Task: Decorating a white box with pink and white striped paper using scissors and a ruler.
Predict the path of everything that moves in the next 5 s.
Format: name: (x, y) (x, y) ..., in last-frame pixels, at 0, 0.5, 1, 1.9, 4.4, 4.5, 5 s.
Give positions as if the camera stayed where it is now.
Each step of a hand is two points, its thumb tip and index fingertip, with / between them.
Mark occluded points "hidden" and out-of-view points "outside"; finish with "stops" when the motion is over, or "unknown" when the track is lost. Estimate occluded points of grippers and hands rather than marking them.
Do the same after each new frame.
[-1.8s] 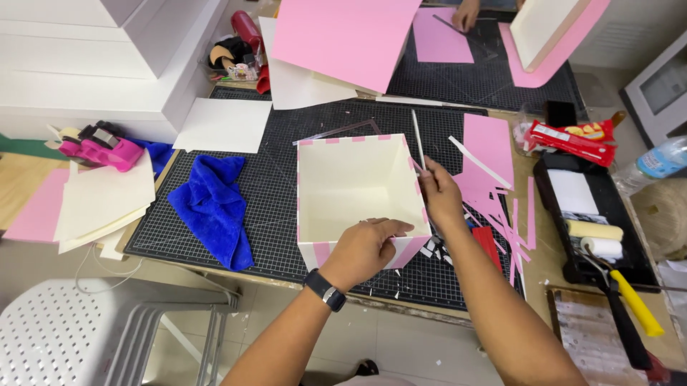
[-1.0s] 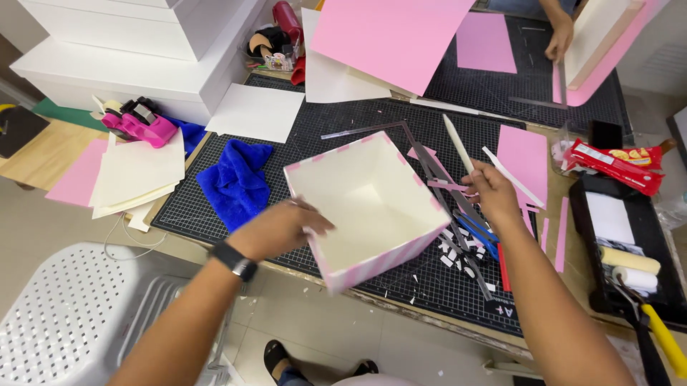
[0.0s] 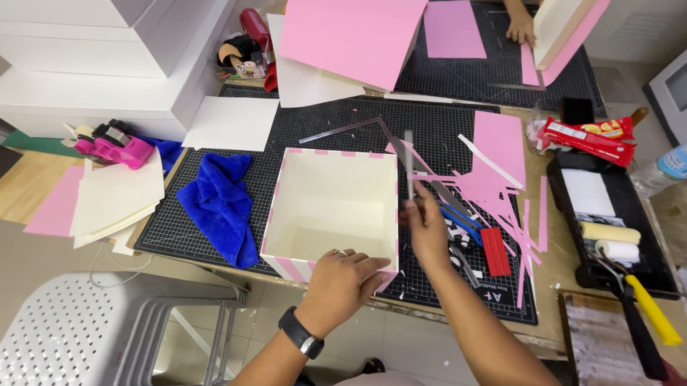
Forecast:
pink and white striped box: (333, 214) (333, 213) (331, 215) (326, 214) (397, 208) stops
white bone folder: (409, 166) (400, 168) (413, 163) (394, 160) hidden hidden hidden
pink square box lid: (56, 204) (56, 204) (56, 204) (56, 204) (56, 204) (56, 204) (41, 202)
left hand: (385, 273)/(386, 262) (390, 276)/(387, 262) (403, 214)/(391, 195) (401, 181)/(393, 165) (32, 250)/(30, 257) (33, 238)/(40, 253) (34, 209)/(41, 217)

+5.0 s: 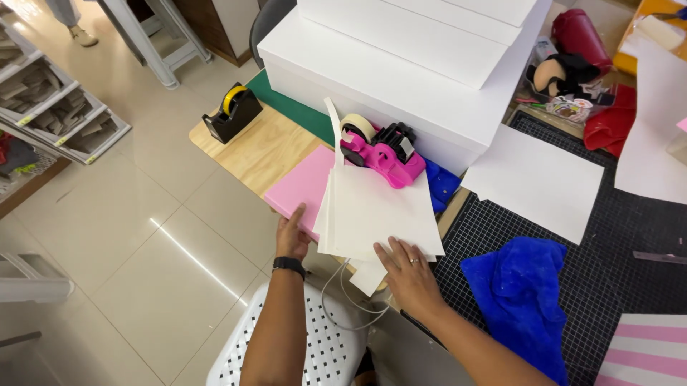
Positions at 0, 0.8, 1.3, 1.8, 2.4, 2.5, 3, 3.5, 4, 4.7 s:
pink square box lid: (302, 191) (281, 181) (621, 352) outside outside outside outside outside outside outside
left hand: (302, 203)/(294, 207) (236, 216)/(222, 203) (542, 323)/(530, 284) outside outside outside outside outside outside outside
right hand: (388, 275)/(378, 245) (429, 248)/(433, 227) outside outside outside outside outside outside outside outside

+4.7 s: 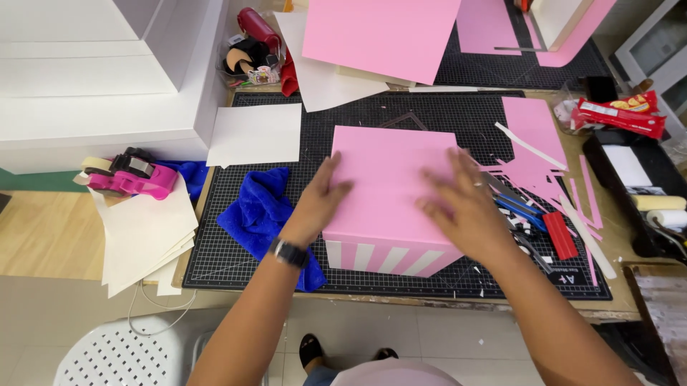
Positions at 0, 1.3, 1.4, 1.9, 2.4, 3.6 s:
left hand: (349, 182)/(336, 150) (353, 247)/(339, 201) (351, 243)/(338, 200) (324, 177)/(315, 166) (340, 192)/(325, 159) (358, 263)/(295, 209)
right hand: (421, 204)/(424, 166) (432, 255)/(449, 204) (431, 254)/(448, 205) (470, 189)/(473, 175) (455, 194)/(462, 170) (442, 162)/(466, 120)

